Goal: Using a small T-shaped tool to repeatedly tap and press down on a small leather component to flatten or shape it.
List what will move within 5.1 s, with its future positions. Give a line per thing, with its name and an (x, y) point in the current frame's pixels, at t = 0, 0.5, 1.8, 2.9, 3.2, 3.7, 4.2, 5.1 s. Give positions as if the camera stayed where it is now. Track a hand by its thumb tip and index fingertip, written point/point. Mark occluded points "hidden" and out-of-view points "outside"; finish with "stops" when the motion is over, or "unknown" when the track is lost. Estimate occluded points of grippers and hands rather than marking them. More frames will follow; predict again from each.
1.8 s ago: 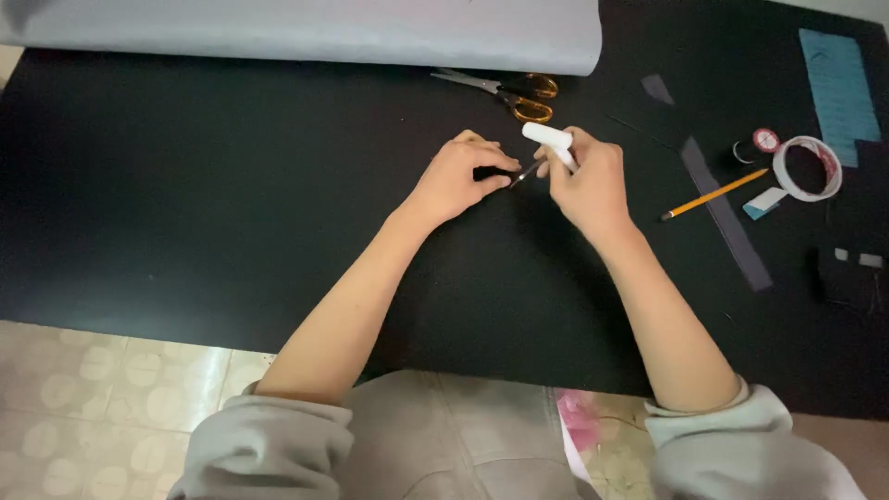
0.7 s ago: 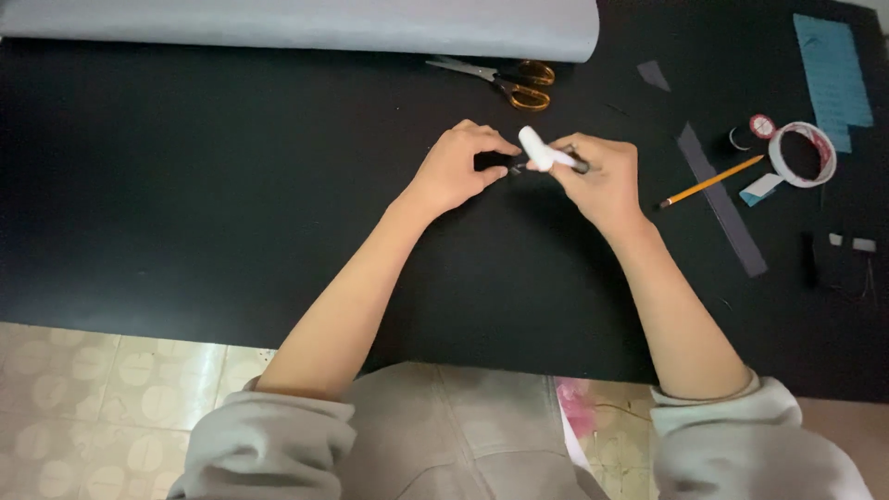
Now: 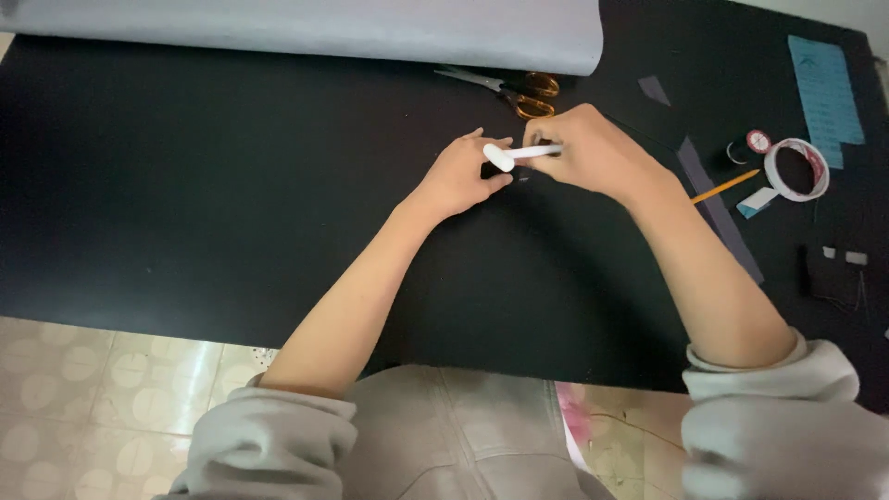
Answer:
white T-shaped mallet: (524, 153) (524, 155) (598, 93) (617, 128) (672, 130) (644, 123) (566, 153) (592, 132)
thin metal leather punch: (529, 165) (529, 159) (539, 154) (526, 144) (528, 143) (527, 149) (524, 154) (528, 162)
left hand: (508, 176)/(514, 153) (511, 178)/(515, 152) (529, 177)/(529, 170) (517, 167)/(515, 160) (517, 166)/(517, 160) (519, 169)/(517, 161) (519, 169)/(517, 162) (521, 175)/(520, 167)
right hand: (528, 161)/(533, 162) (524, 159)/(539, 167) (600, 145)/(591, 132) (622, 179)/(618, 172) (636, 179)/(614, 172) (631, 179)/(609, 182) (571, 202)/(579, 217) (589, 188)/(570, 197)

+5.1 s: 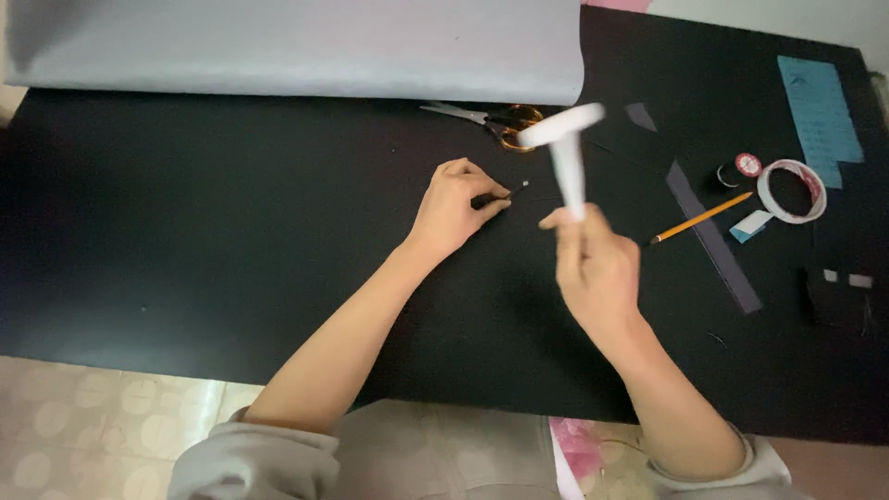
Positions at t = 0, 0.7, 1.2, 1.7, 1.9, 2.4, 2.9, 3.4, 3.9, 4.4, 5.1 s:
white T-shaped mallet: (568, 165) (625, 167) (557, 186) (509, 219) (549, 190) (590, 170) (589, 180) (512, 214) (526, 203) (528, 193) (533, 188)
thin metal leather punch: (514, 192) (517, 183) (522, 193) (527, 204) (529, 208) (536, 206) (542, 208) (540, 201) (539, 195) (538, 189) (542, 186)
left hand: (507, 205)/(506, 196) (510, 204)/(508, 198) (512, 201)/(520, 195) (510, 215)/(521, 206) (509, 217)/(516, 206) (510, 217)/(523, 201) (510, 216)/(521, 198) (517, 219)/(522, 200) (513, 219)/(514, 212) stops
right hand: (568, 220)/(551, 229) (598, 200)/(586, 182) (547, 184)/(545, 196) (534, 214)/(526, 210) (556, 188)/(551, 197) (561, 174)/(554, 191) (558, 187)/(563, 201) (532, 216)/(529, 202) (534, 210)/(531, 202) (532, 204)/(531, 199) (528, 197)/(526, 196)

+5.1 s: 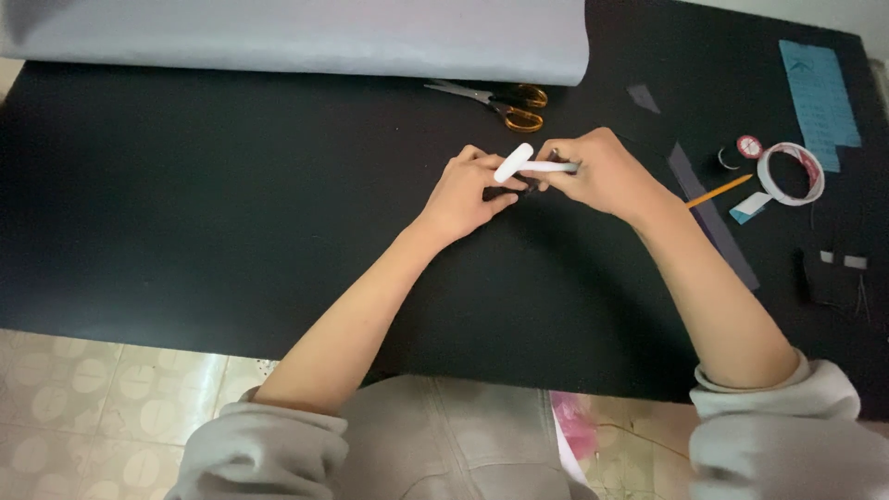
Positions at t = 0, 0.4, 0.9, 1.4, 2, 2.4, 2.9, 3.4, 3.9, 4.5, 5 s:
white T-shaped mallet: (538, 167) (545, 165) (559, 128) (543, 148) (545, 145) (555, 138) (558, 140) (544, 147) (544, 147) (562, 137) (577, 133)
thin metal leather punch: (546, 164) (539, 165) (531, 166) (527, 171) (532, 170) stops
right hand: (532, 175)/(530, 175) (534, 174)/(538, 173) (572, 166)/(556, 144) (566, 187)/(550, 141) (566, 186)/(551, 143) (572, 185)/(563, 139) (571, 184)/(566, 139) (559, 184)/(549, 142) (559, 186)/(550, 143) (575, 184)/(573, 141) (588, 182)/(589, 137)

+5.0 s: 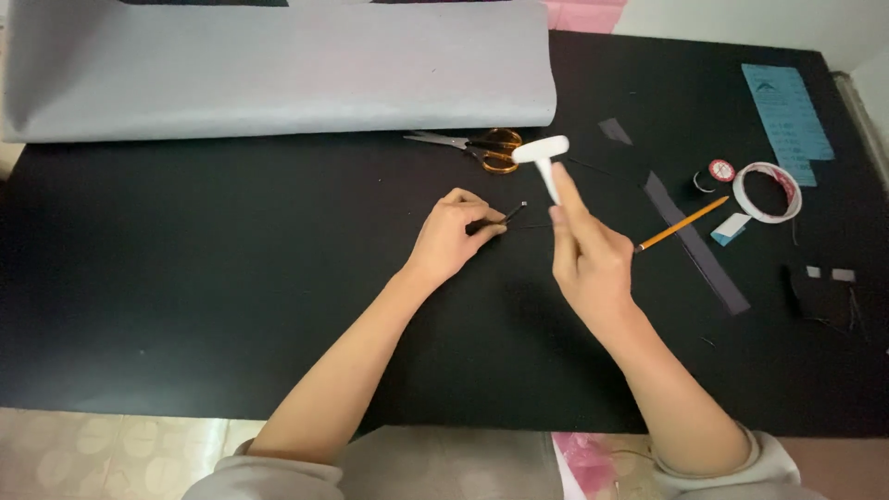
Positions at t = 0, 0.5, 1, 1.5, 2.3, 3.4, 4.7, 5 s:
white T-shaped mallet: (547, 175) (524, 181) (515, 186) (535, 181) (492, 231) (501, 253) (512, 235) (492, 231)
left hand: (502, 230)/(504, 223) (500, 228)/(501, 221) (499, 227)/(500, 219) (498, 229)/(499, 220) (483, 234)/(495, 228) (493, 241)/(506, 227) (487, 234)/(504, 216) (487, 235)/(506, 213)
right hand: (563, 219)/(558, 179) (541, 221)/(534, 191) (532, 223)/(522, 187) (548, 217)/(547, 189) (512, 235)/(508, 229) (512, 229)/(510, 233) (511, 233)/(514, 226) (504, 235)/(507, 226)

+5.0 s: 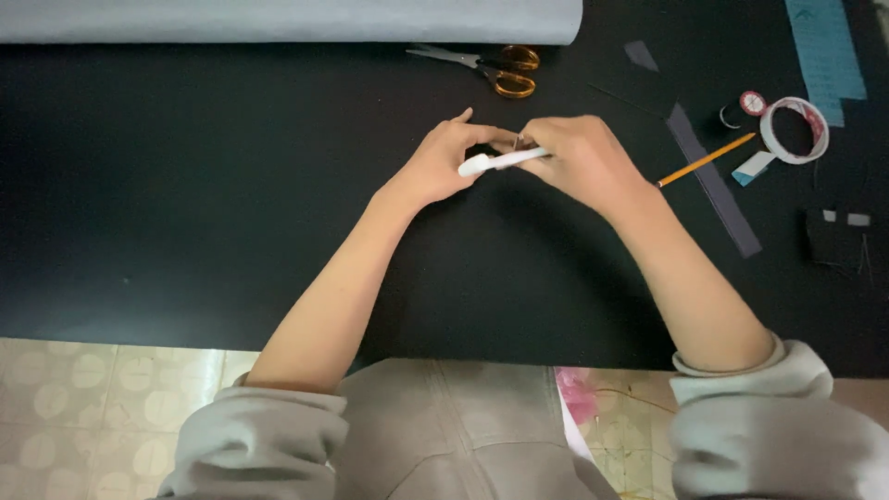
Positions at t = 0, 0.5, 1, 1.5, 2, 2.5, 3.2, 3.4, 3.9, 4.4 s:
white T-shaped mallet: (504, 160) (501, 146) (518, 139) (531, 129) (513, 130) (585, 106) (637, 101) (602, 107) (593, 113) (585, 117)
left hand: (498, 164)/(521, 139) (496, 159)/(513, 132) (495, 156)/(513, 154) (504, 160)/(514, 153) (523, 171)/(515, 154) (513, 163)/(505, 154) (512, 161)/(505, 151) (504, 156)/(500, 149) stops
right hand: (517, 165)/(521, 153) (516, 154)/(518, 152) (517, 149)/(520, 151) (518, 138)/(528, 151) (510, 145)/(516, 151) (588, 144)/(577, 125) (635, 139)/(639, 96) (608, 144)/(604, 132) (599, 149)/(595, 156) (595, 153)/(591, 155)

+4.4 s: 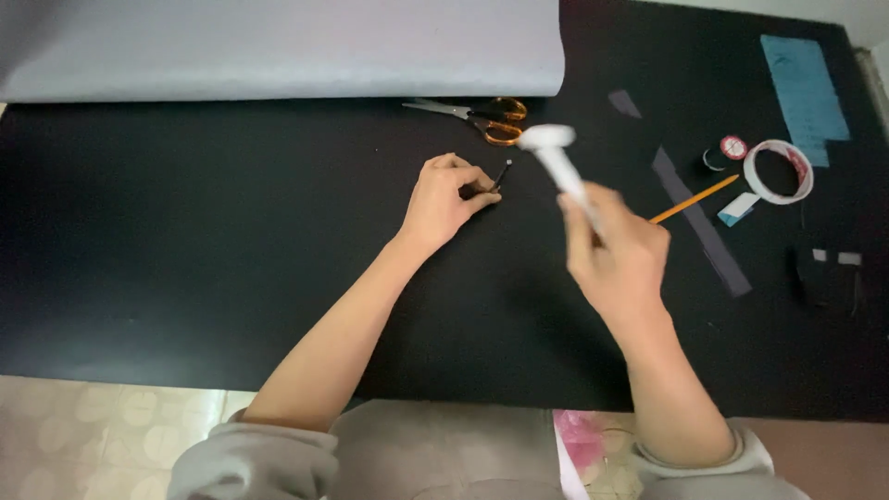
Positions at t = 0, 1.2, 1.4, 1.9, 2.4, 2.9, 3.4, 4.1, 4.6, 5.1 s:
white T-shaped mallet: (563, 169) (500, 213) (525, 189) (547, 181) (545, 194) (577, 183) (513, 239) (524, 206) (534, 206) (559, 157)
thin metal leather punch: (501, 175) hidden hidden (532, 209) (528, 212) (535, 213) (534, 208) (533, 202) (544, 197) (512, 173)
left hand: (496, 198)/(490, 193) (506, 211)/(516, 208) (514, 218)/(516, 210) (507, 219)/(523, 210) (507, 222)/(518, 221) (506, 220)/(524, 211) (510, 220)/(523, 209) (499, 222)/(505, 225) (533, 225)/(526, 212) (508, 202)/(506, 193)
right hand: (574, 202)/(570, 204) (520, 223)/(518, 220) (538, 202)/(536, 206) (550, 203)/(546, 215) (544, 199)/(542, 216) (556, 180)/(547, 201) (516, 223)/(524, 223) (531, 212)/(528, 209) (533, 207)/(531, 215) (572, 197)/(553, 189)

